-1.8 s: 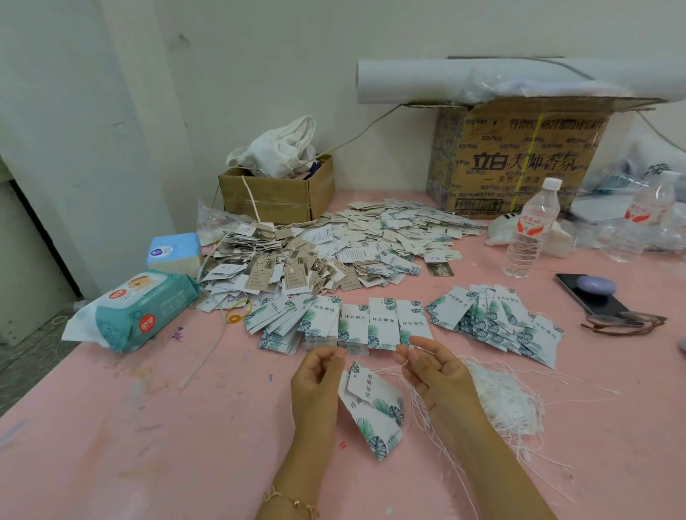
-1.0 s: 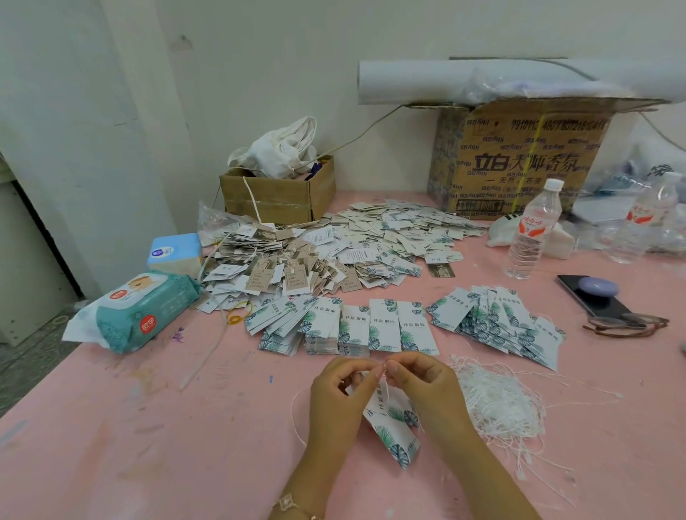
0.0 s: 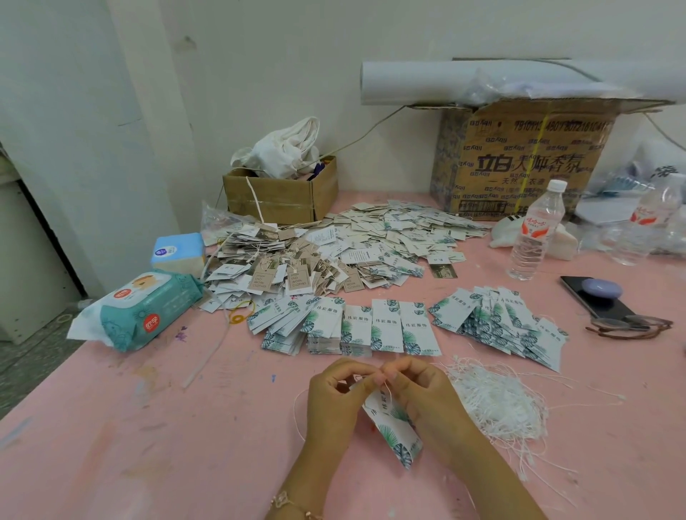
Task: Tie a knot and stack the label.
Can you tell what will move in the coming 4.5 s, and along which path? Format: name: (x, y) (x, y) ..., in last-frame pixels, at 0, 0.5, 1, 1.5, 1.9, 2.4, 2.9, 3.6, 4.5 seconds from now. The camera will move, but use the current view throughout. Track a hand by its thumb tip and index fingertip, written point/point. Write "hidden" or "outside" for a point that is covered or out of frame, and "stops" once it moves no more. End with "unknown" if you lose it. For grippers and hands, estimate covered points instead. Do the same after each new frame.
leaf-print paper tags with string loop: (392, 423) (390, 407) (369, 393) (368, 363) (409, 332) (509, 310) (511, 310) (511, 310) hidden
leaf-print paper tags: hidden hidden hidden hidden hidden hidden hidden (388, 367) (337, 360)
leaf-print paper tag: hidden hidden hidden hidden hidden hidden hidden (416, 330) (384, 371)
left hand: (385, 375)/(384, 376) (349, 352)/(353, 356) (317, 344)/(327, 335) (302, 344)/(315, 339) (329, 354)/(337, 353) (337, 356)/(345, 357) (337, 356)/(346, 357) (345, 359)/(354, 361) (328, 355)/(335, 339)
right hand: (381, 373)/(380, 378) (395, 365)/(393, 336) (381, 382)/(374, 358) (392, 370)/(392, 375) (426, 347)/(425, 349) (514, 312)/(514, 315) (474, 321)/(477, 301) (412, 358)/(406, 333) (371, 372)/(365, 358)

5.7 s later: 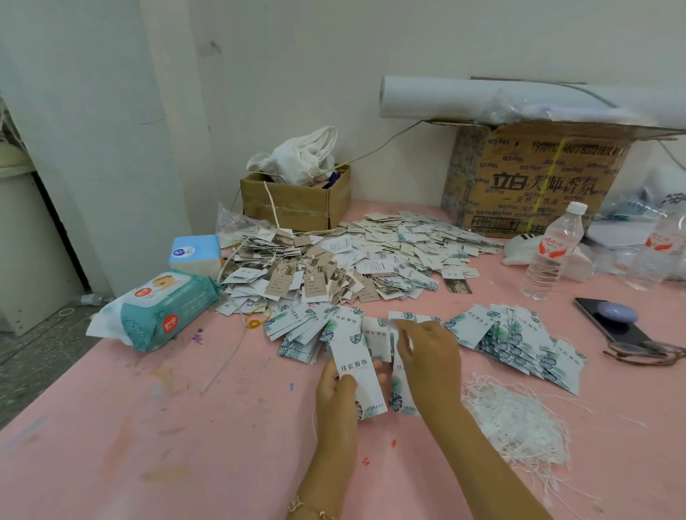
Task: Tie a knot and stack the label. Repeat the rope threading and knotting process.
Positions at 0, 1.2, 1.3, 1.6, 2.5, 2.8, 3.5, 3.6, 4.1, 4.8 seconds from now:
leaf-print paper tags: (358, 375) (374, 384) (375, 385) (372, 381) (379, 386) (361, 376) (344, 377) (345, 377) (345, 378) (352, 377)
white tag string: hidden (450, 402) (453, 399) (461, 384) (423, 388) (427, 386) (413, 374) (414, 374) (420, 363) (437, 369)
left hand: (355, 381)/(355, 348) (382, 394)/(373, 345) (382, 392)/(361, 334) (379, 387)/(386, 341) (417, 390)/(424, 391) (390, 371)/(400, 376) (368, 363)/(375, 360) (367, 363)/(373, 361) (368, 365)/(373, 362) (387, 374)/(388, 373)
right hand: (406, 346)/(398, 326) (447, 387)/(450, 390) (453, 383)/(453, 389) (465, 369)/(461, 365) (426, 376)/(423, 379) (458, 367)/(449, 402) (458, 361)/(451, 374) (461, 362)/(451, 371) (471, 363)/(462, 347) (487, 360)/(492, 349)

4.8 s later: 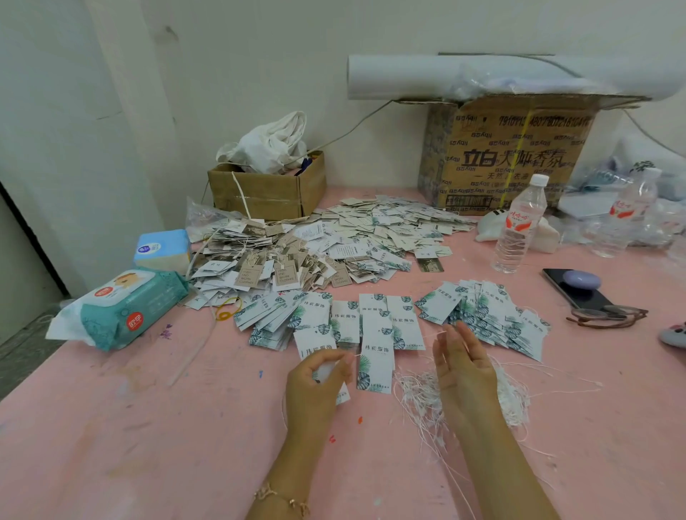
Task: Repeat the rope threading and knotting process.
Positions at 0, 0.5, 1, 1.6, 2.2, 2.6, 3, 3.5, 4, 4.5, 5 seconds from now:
leaf-print paper tags: (320, 360) (350, 368) (371, 379) (366, 364) (371, 361) (364, 362) (365, 361) (370, 361) (373, 364) (367, 369) (366, 368)
white tag string: (399, 345) (431, 349) (395, 352) (388, 353) (390, 350) (389, 352) (388, 354) (390, 352) (391, 352) (390, 355) (388, 359)
left hand: (351, 354)/(351, 353) (354, 357)/(354, 320) (372, 369)/(379, 341) (368, 362)/(381, 332) (366, 368)/(388, 338) (366, 360)/(382, 335) (365, 360)/(377, 337) (368, 362)/(385, 336) (375, 366)/(389, 337) (379, 364)/(385, 344) (383, 370)/(374, 337)
right hand: (447, 334)/(452, 323) (433, 333)/(428, 321) (395, 352)/(382, 337) (389, 355)/(388, 348) (384, 357)/(384, 357) (388, 350)/(387, 350) (387, 351)/(386, 353) (388, 351)/(387, 353) (389, 356)/(390, 355) stops

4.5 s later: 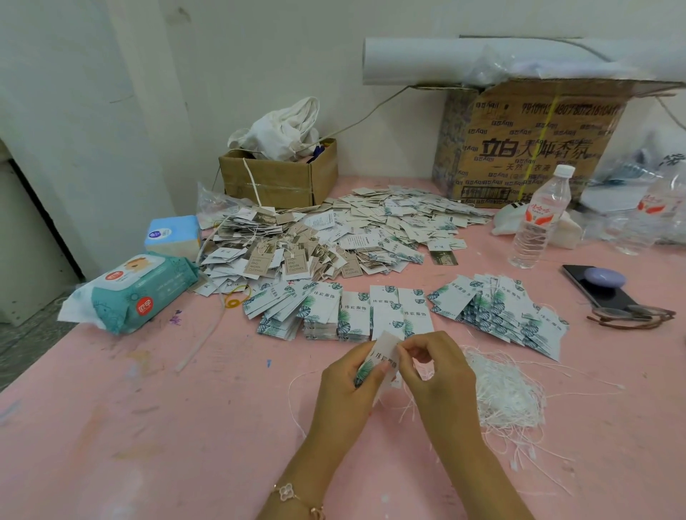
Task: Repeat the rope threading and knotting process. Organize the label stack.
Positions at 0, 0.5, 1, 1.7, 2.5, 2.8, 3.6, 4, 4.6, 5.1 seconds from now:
leaf-print paper tags: (377, 362) (376, 361) (376, 365) (384, 375) (381, 377) (384, 384) (379, 383) (376, 391) (377, 397) (354, 384)
white tag string: (402, 350) (400, 353) (401, 351) (405, 351) (402, 351) (402, 351) (402, 351) (397, 356) (387, 358) (369, 344)
left hand: (390, 358)/(398, 338) (395, 365)/(386, 331) (365, 340)/(380, 326) (390, 360)/(394, 334) (386, 362)/(393, 342) (391, 366)/(395, 338) (382, 357)/(396, 344) (378, 358)/(393, 350) (377, 359)/(384, 354) (321, 339)/(329, 340)
right hand: (402, 353)/(402, 351) (402, 353)/(404, 350) (401, 352)/(401, 352) (409, 347)/(409, 343) (403, 350)/(402, 344) (404, 349)/(402, 344) (399, 345)/(399, 346) (396, 348)/(400, 354) (386, 352)/(387, 354) (417, 345)/(406, 336)

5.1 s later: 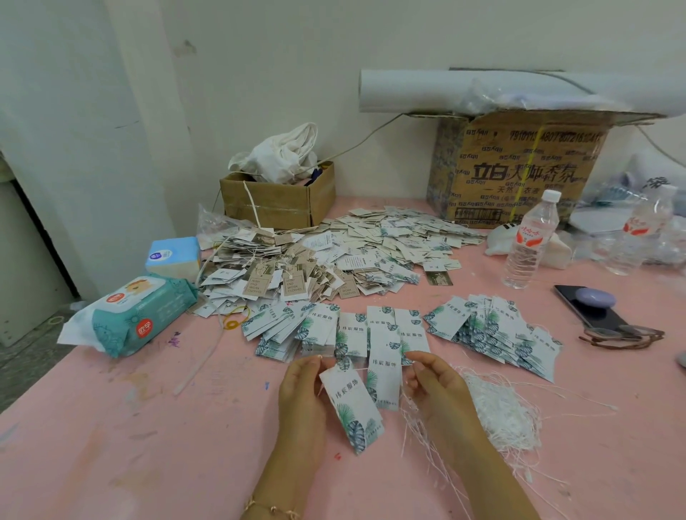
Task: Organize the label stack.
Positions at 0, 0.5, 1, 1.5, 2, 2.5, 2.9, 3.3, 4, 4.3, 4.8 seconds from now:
leaf-print paper tags: (352, 406) (358, 412) (385, 441) (382, 448) (385, 451) (385, 450) (384, 449) (387, 448) (389, 440) (347, 405) (356, 379)
white tag string: (367, 366) (361, 374) (378, 382) (377, 387) (377, 388) (378, 387) (378, 388) (380, 398) (358, 382) (313, 358) (307, 354)
left hand: (320, 361)/(327, 362) (325, 362)/(329, 361) (367, 374)/(372, 375) (370, 373)/(373, 374) (373, 376)/(375, 376) (375, 373)/(372, 373) (377, 377)/(376, 375) (382, 384)/(379, 381) (348, 360)/(355, 369) (294, 347)/(313, 340) (291, 349)/(305, 349)
right hand: (413, 367)/(403, 358) (403, 371)/(400, 369) (388, 371)/(384, 360) (379, 378)/(380, 369) (374, 380)/(382, 380) (377, 379)/(381, 380) (378, 377)/(381, 381) (377, 380)/(380, 383) (375, 379)/(373, 355) (369, 394)/(362, 365) (375, 390)/(373, 391)

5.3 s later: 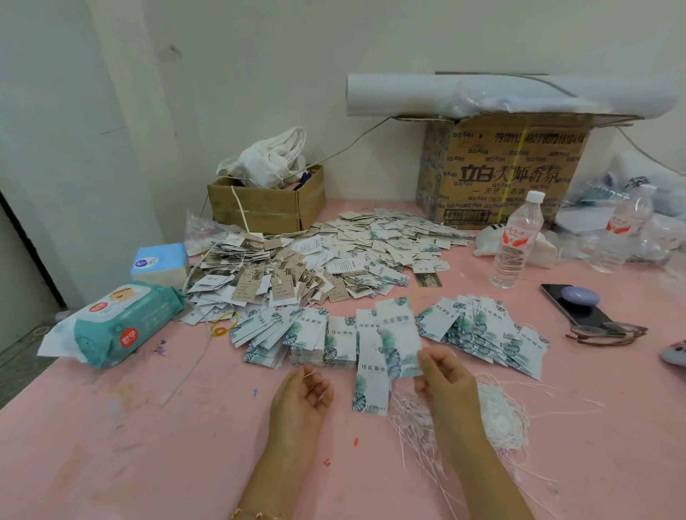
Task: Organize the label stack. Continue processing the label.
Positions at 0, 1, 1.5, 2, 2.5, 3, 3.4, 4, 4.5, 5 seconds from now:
leaf-print paper tags: (401, 339) (473, 322) stops
leaf-print paper tag: (372, 387) (372, 387) (381, 374) (390, 357) (335, 362) (312, 366) (311, 364) (318, 368) (313, 372) (326, 379)
left hand: (309, 367)/(315, 371) (320, 373)/(325, 369) (321, 377)/(328, 372) (323, 379)/(329, 372) (342, 374)/(347, 365) (320, 368)/(324, 356) (318, 373)/(324, 357) (324, 379)/(323, 348) (301, 357)/(334, 348) (334, 381)/(332, 348)
right hand: (416, 358)/(412, 356) (422, 357)/(415, 338) (363, 383)/(407, 345) (389, 367)/(401, 349) (360, 375)/(353, 371) (344, 365)/(341, 328) (346, 380)/(343, 362) (384, 343)/(382, 331) (327, 363)/(324, 362) (376, 365)/(375, 359)

